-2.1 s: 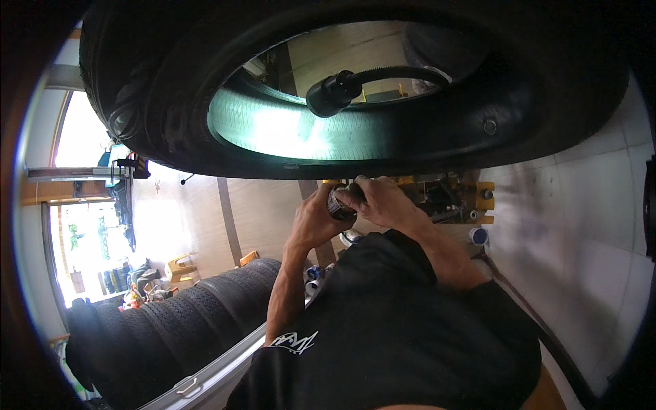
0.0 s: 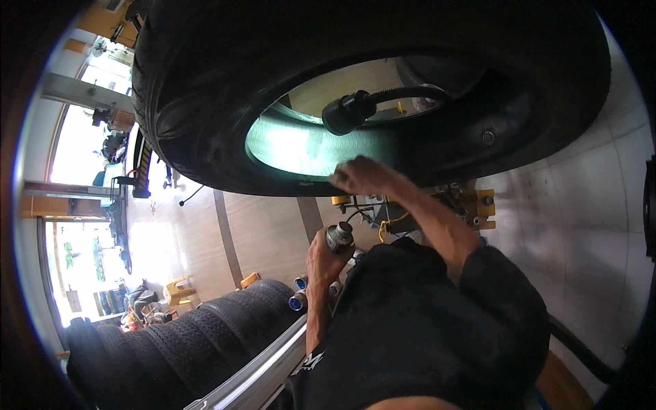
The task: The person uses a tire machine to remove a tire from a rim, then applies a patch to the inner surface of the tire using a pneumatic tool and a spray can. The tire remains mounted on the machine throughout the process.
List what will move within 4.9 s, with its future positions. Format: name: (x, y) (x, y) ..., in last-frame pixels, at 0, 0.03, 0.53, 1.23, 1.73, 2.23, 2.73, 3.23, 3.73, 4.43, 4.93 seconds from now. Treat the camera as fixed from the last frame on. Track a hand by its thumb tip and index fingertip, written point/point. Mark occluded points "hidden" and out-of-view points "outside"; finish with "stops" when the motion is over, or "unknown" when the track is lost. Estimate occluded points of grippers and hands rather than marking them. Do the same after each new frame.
small metal glue can: (339, 238) (337, 233) (345, 227) (336, 201) (332, 196) (332, 227) (335, 237) (334, 243) stops
black can cap with applicator brush: (344, 228) (343, 223) (357, 215) (373, 180) (357, 157) (336, 150) (338, 149) (335, 152) (337, 157) (344, 153) (338, 141)
left hand: (351, 244)/(334, 230) (350, 241)/(332, 227) (359, 236)/(343, 217) (358, 205)/(335, 193) (354, 198)/(333, 190) (352, 228)/(334, 222) (359, 237)/(333, 226) (358, 244)/(333, 233) stops
right hand: (337, 185)/(351, 184) (329, 197)/(348, 196) (354, 223)/(349, 209) (368, 186)/(372, 177) (362, 153)/(360, 153) (338, 146)/(339, 149) (339, 145)/(339, 149) (337, 151)/(338, 149) (339, 157)/(341, 148) (346, 152)/(347, 142) (341, 143)/(341, 133)

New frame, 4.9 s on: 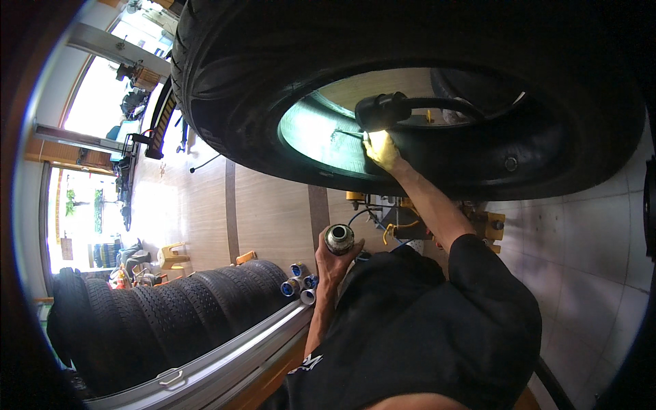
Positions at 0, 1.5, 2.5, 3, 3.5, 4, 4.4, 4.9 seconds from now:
black can cap with applicator brush: (362, 137) (367, 143) (358, 148) (354, 147) (359, 143) (354, 153) (355, 153) (364, 155)
right hand: (365, 140)/(366, 130) (371, 146)/(368, 137) (361, 151)/(358, 142) (357, 149)/(356, 141) (363, 147)/(360, 134) (357, 156)/(355, 144) (360, 156)/(358, 145) (366, 159)/(365, 149)

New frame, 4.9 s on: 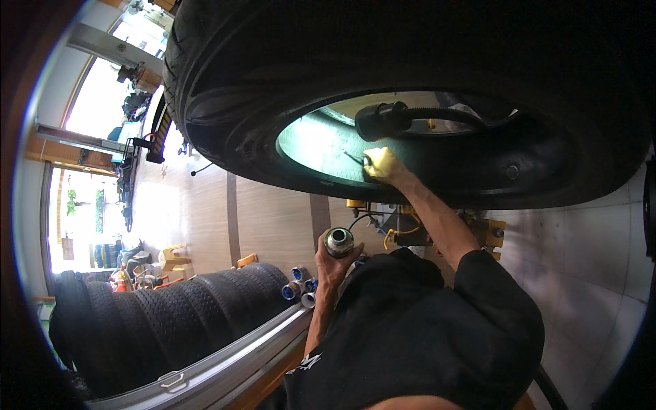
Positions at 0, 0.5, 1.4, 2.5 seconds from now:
right hand: (366, 166)/(365, 155) (361, 161)/(362, 152) (370, 149)/(374, 158) (369, 158)/(366, 146)

